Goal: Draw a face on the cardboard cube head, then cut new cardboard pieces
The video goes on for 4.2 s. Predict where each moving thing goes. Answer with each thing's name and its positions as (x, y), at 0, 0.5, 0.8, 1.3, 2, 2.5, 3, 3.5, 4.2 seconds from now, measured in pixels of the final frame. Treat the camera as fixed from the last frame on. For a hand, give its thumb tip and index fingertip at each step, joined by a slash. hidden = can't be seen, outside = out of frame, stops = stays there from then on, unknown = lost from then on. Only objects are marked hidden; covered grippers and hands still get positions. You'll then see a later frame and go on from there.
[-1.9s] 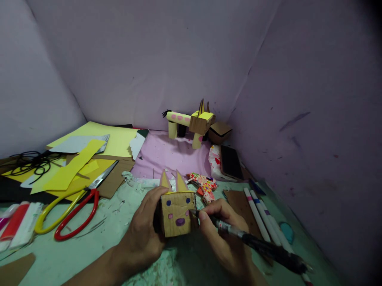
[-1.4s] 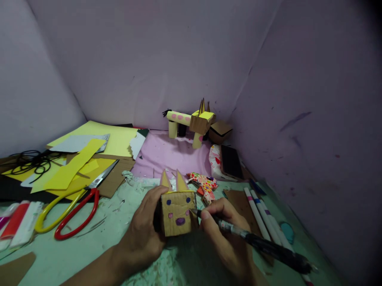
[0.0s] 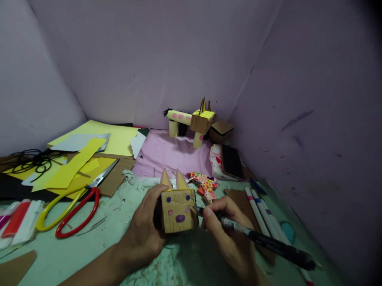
black pen: (251, 234) (246, 234) (246, 233) (246, 234) (248, 236) (258, 237) (251, 240) (249, 242) (248, 242)

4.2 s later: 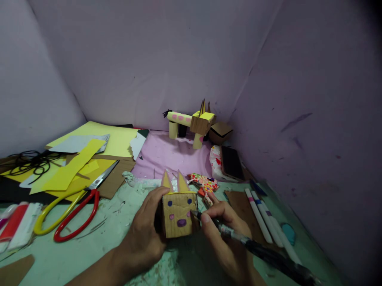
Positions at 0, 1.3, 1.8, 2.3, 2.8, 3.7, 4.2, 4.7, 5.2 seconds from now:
black pen: (249, 245) (250, 245) (250, 242) (240, 246) (219, 244) (215, 246) (216, 244) (211, 251) (212, 251)
right hand: (205, 214)/(203, 225) (204, 212)/(202, 225) (205, 211)/(205, 224) (210, 221)/(210, 231) (187, 222)/(186, 230) (184, 225)/(183, 233) (186, 223)/(185, 231) (180, 229)/(179, 239) (183, 228)/(182, 238)

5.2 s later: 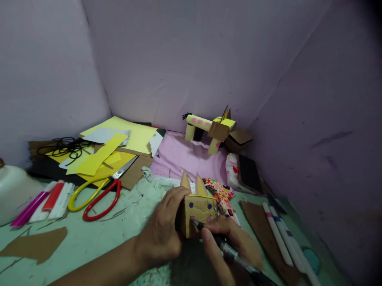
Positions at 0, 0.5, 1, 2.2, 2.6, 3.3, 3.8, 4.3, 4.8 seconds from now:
cardboard cube head with ears: (199, 215) (196, 208) (199, 214) (199, 214) (199, 214) (194, 203) (194, 202) (196, 208) (197, 208)
black pen: (236, 257) (268, 254) (241, 258) (239, 255) (237, 256) (278, 242) (275, 241) (284, 248) (266, 257)
left hand: (183, 224)/(191, 193) (192, 224)/(188, 188) (184, 221)/(190, 191) (185, 221)/(191, 191) (187, 222)/(191, 192) (199, 223)/(188, 185) (201, 220)/(187, 181) (196, 225)/(187, 187) (188, 223)/(187, 187)
right hand: (205, 228)/(204, 238) (229, 219)/(228, 227) (206, 228)/(205, 235) (208, 225)/(206, 233) (204, 226)/(201, 234) (240, 202)/(236, 202) (239, 203)/(233, 194) (233, 217)/(226, 223) (221, 227)/(212, 234)

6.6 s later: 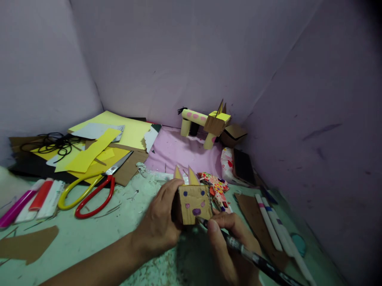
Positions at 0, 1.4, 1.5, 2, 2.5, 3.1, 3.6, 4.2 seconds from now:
black pen: (246, 253) (257, 253) (257, 253) (255, 254) (254, 253) (265, 250) (259, 252) (260, 252)
right hand: (212, 222)/(210, 233) (216, 218)/(215, 232) (217, 218)/(214, 231) (214, 217)/(212, 230) (214, 218)/(211, 231) (220, 215)/(218, 229) (213, 217)/(212, 230) (214, 217)/(214, 232)

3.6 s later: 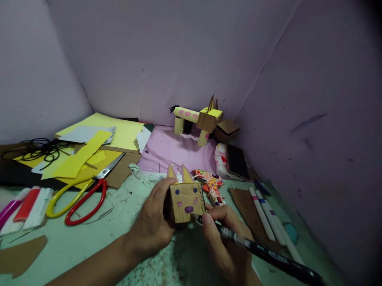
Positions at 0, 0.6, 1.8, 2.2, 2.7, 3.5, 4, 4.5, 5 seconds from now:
black pen: (249, 245) (250, 245) (251, 246) (251, 246) (261, 247) (247, 246) (246, 248) (256, 243) (251, 245)
right hand: (204, 214)/(204, 227) (206, 213)/(206, 229) (208, 214)/(207, 228) (206, 214)/(207, 228) (215, 210)/(212, 221) (201, 216)/(199, 222) (200, 216)/(199, 228) (208, 213)/(208, 228) (204, 214)/(205, 225)

